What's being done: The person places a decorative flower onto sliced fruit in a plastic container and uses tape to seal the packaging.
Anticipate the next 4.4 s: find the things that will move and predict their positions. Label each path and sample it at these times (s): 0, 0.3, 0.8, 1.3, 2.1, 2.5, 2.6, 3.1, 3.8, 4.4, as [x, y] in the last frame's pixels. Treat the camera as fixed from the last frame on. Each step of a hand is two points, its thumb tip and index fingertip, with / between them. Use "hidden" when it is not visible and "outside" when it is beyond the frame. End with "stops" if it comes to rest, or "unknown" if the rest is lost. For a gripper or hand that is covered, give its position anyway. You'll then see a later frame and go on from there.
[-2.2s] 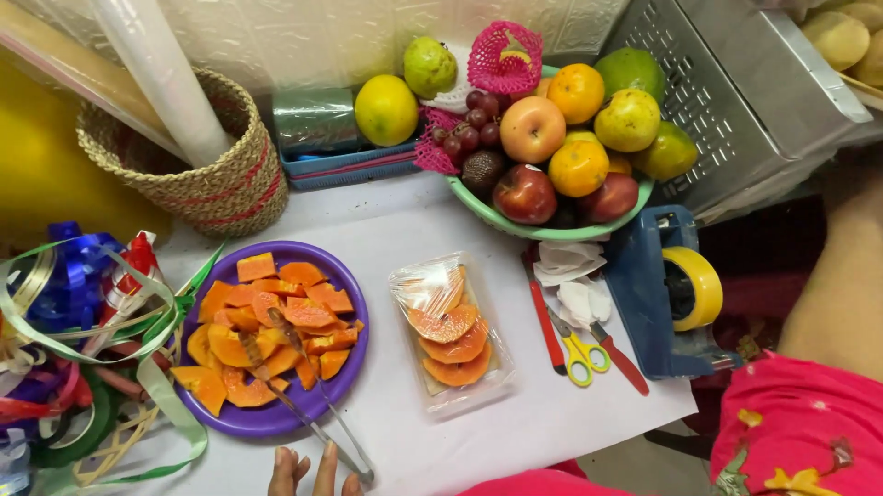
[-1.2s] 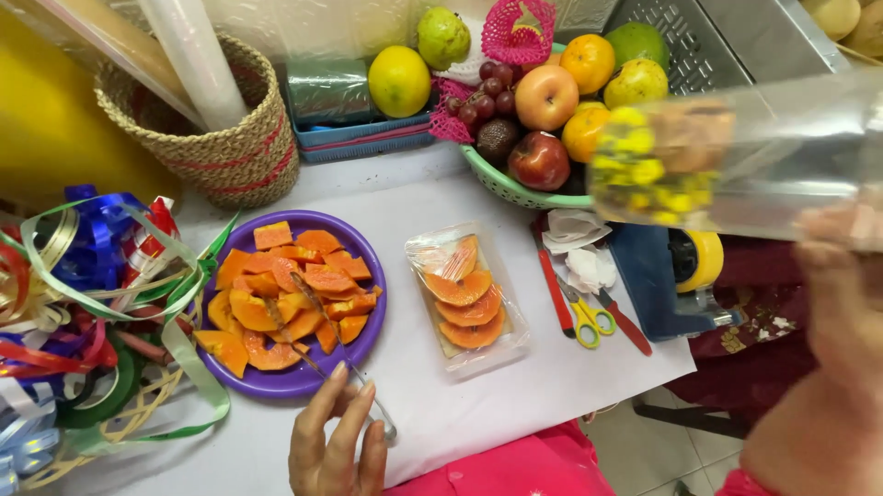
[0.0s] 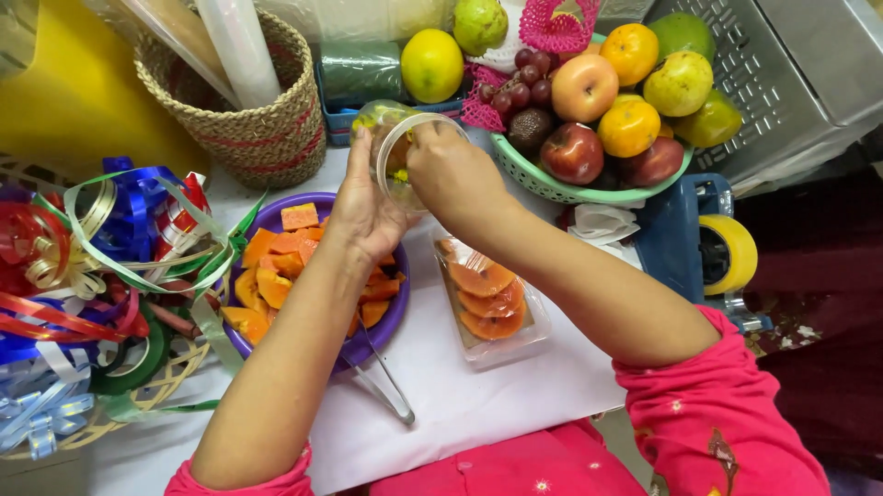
clear plastic jar of yellow flowers: [399, 149] [403, 148] [399, 143] [398, 134] [401, 124] stops
small yellow decorative flower: hidden hidden hidden hidden [386, 99] [393, 86] [391, 83] [389, 79] [387, 65] [416, 164]
left hand: [363, 123]/[410, 139] [365, 112]/[416, 133] [358, 112]/[408, 129] [341, 130]/[399, 132] [379, 121]/[344, 86] [384, 99]/[387, 82] [385, 96]/[387, 85] [374, 87]/[385, 72] [375, 70]/[388, 48] [401, 169]/[425, 151]
right hand: [428, 151]/[421, 146] [404, 148]/[401, 147] [387, 159]/[404, 148] [415, 120]/[407, 126] [406, 95]/[399, 93] [408, 87]/[402, 85] [410, 87]/[409, 83] [415, 80]/[405, 78] [410, 69]/[399, 61] [503, 159]/[492, 152]

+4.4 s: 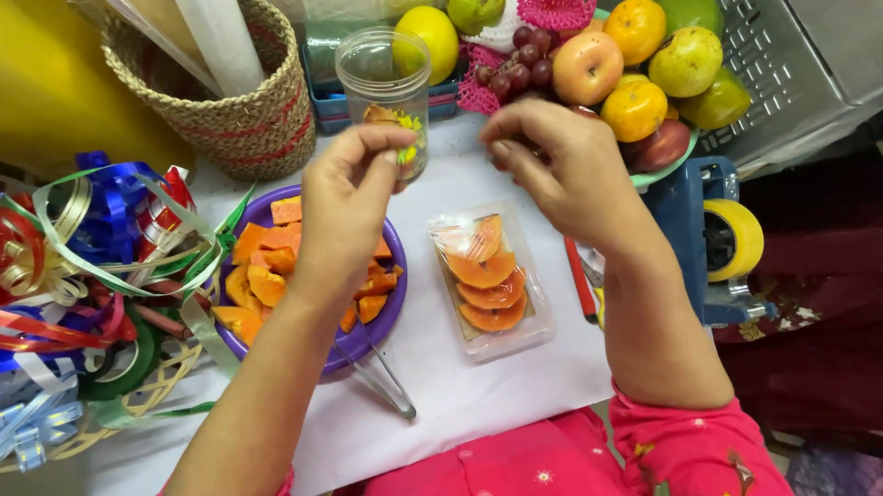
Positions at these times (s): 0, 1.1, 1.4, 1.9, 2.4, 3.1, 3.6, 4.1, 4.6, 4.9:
small yellow decorative flower: [407, 154] [461, 287] [450, 286] [445, 287] [448, 288] stops
left hand: [392, 160]/[416, 140] [449, 292]/[464, 277] [451, 297]/[452, 274] [445, 290]/[448, 275] [444, 294]/[447, 279] [443, 292]/[446, 276] [446, 293]/[447, 278] [451, 298]/[451, 277] stops
right hand: [499, 147]/[488, 140] [538, 259]/[537, 249] [529, 249]/[527, 227] [643, 271]/[637, 266] [774, 341]/[759, 335] [755, 291]/[746, 294] [756, 294]/[754, 299] [760, 295]/[754, 297] [760, 293]/[755, 290] [762, 293]/[761, 300]

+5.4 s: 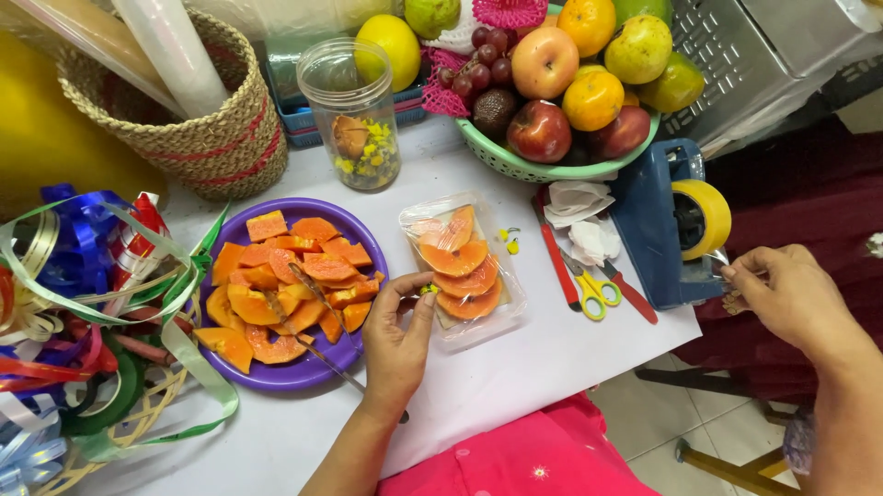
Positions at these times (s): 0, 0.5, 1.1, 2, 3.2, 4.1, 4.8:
piece of clear tape: [720, 259] [718, 263] [725, 264] [734, 276] [733, 282] [734, 285] [746, 275]
right hand: [728, 265]/[729, 278] [724, 267]/[734, 291] [734, 273]/[735, 275] [739, 283]/[762, 268] [741, 291]/[739, 292] [729, 293]/[738, 293] [749, 285]/[754, 285]

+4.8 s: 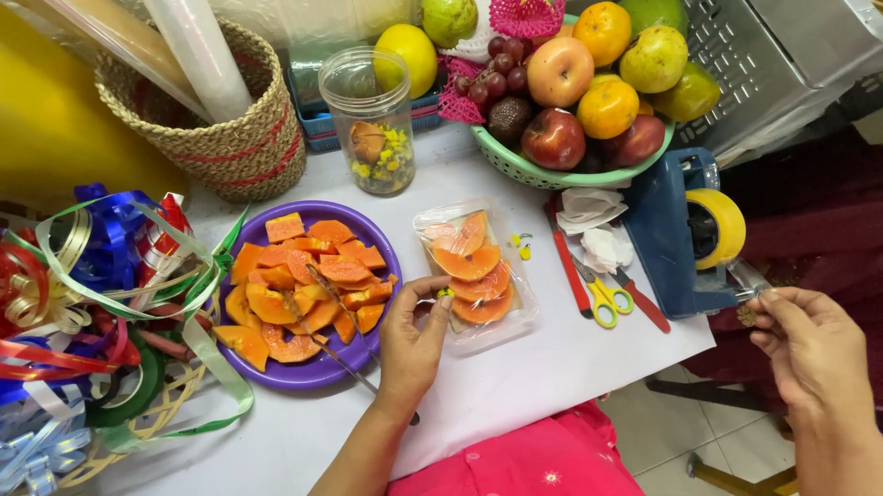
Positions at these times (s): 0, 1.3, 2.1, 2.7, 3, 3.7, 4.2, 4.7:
small yellow decorative flower: [446, 292] [445, 291] [450, 293] [451, 294] [449, 293] [465, 300] [456, 299] [457, 300]
piece of clear tape: [757, 287] [745, 297] [747, 298] [747, 302] [757, 320] [524, 289] [477, 301] [472, 300]
left hand: [446, 299]/[448, 281] [447, 297]/[450, 280] [451, 299]/[455, 282] [452, 299]/[456, 283] [452, 299]/[454, 282] [466, 305]/[469, 284] [446, 296]/[459, 283] [451, 301]/[457, 285]
right hand: [762, 296]/[766, 296] [740, 318]/[750, 307] [746, 309]/[750, 306] [731, 313]/[740, 308] [759, 333]/[757, 321] [535, 282]/[521, 273] [480, 301]/[478, 292] [484, 298]/[482, 292]

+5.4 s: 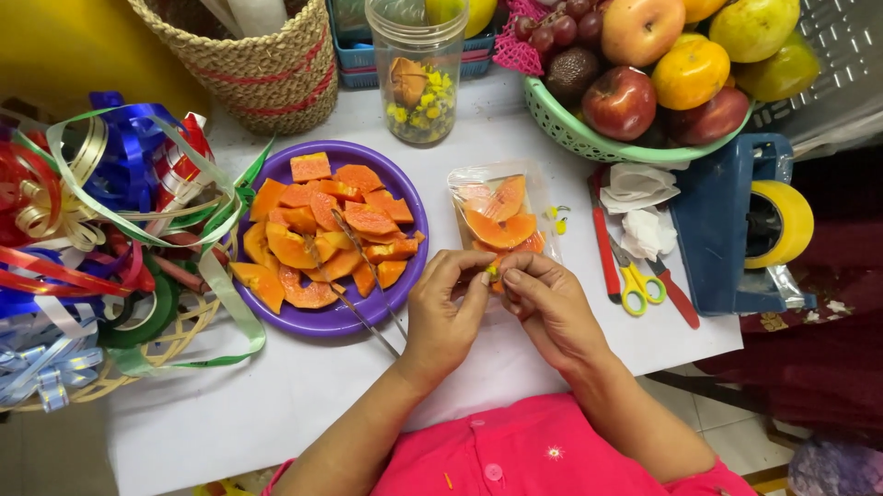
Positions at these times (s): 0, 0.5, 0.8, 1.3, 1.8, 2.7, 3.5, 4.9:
left hand: [482, 275]/[492, 256] [486, 275]/[493, 259] [487, 274]/[490, 254] [486, 274]/[484, 251] [489, 275]/[490, 254] [492, 278]/[489, 251] [481, 276]/[475, 248] [495, 273]/[489, 263]
right hand: [504, 274]/[502, 268] [515, 265]/[515, 257] [516, 272]/[519, 266] [510, 279]/[509, 279] [504, 268]/[504, 267] [508, 276]/[504, 267] [509, 283]/[511, 251] [514, 276]/[502, 269]

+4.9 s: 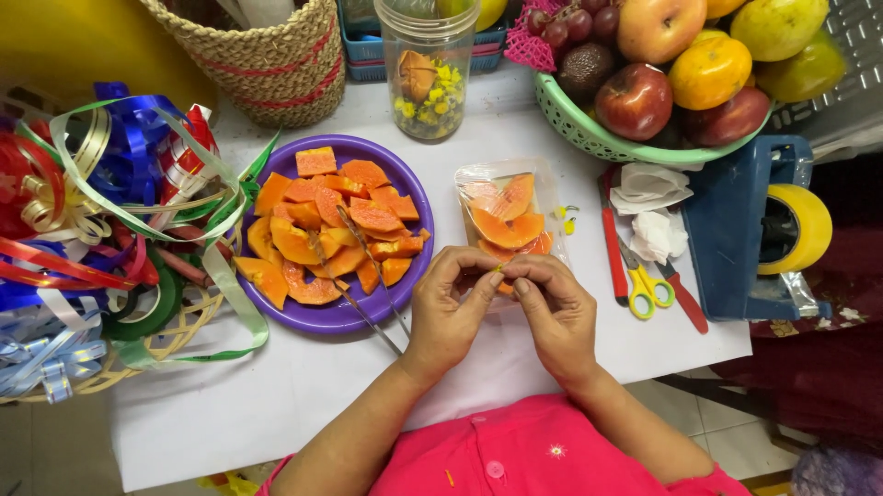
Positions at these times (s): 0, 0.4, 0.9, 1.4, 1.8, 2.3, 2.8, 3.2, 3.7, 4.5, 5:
small yellow decorative flower: [499, 271] [496, 274] [494, 277] [485, 273] [483, 272] [491, 273] [493, 266] [507, 263] [513, 223] stops
left hand: [500, 275]/[494, 264] [501, 279]/[493, 260] [500, 286]/[489, 253] [489, 280]/[475, 249] [482, 277]/[474, 251] [489, 276]/[486, 256] [491, 276]/[490, 257] [483, 286]/[504, 262] [478, 277]/[496, 245] stops
right hand: [520, 278]/[507, 271] [521, 284]/[506, 274] [528, 295]/[507, 278] [507, 294]/[498, 272] [512, 285]/[514, 262] [505, 279]/[505, 269] [509, 276]/[504, 263] [504, 273]/[513, 257] [521, 218]/[523, 214] [520, 214]/[516, 213] [513, 220]/[513, 215]

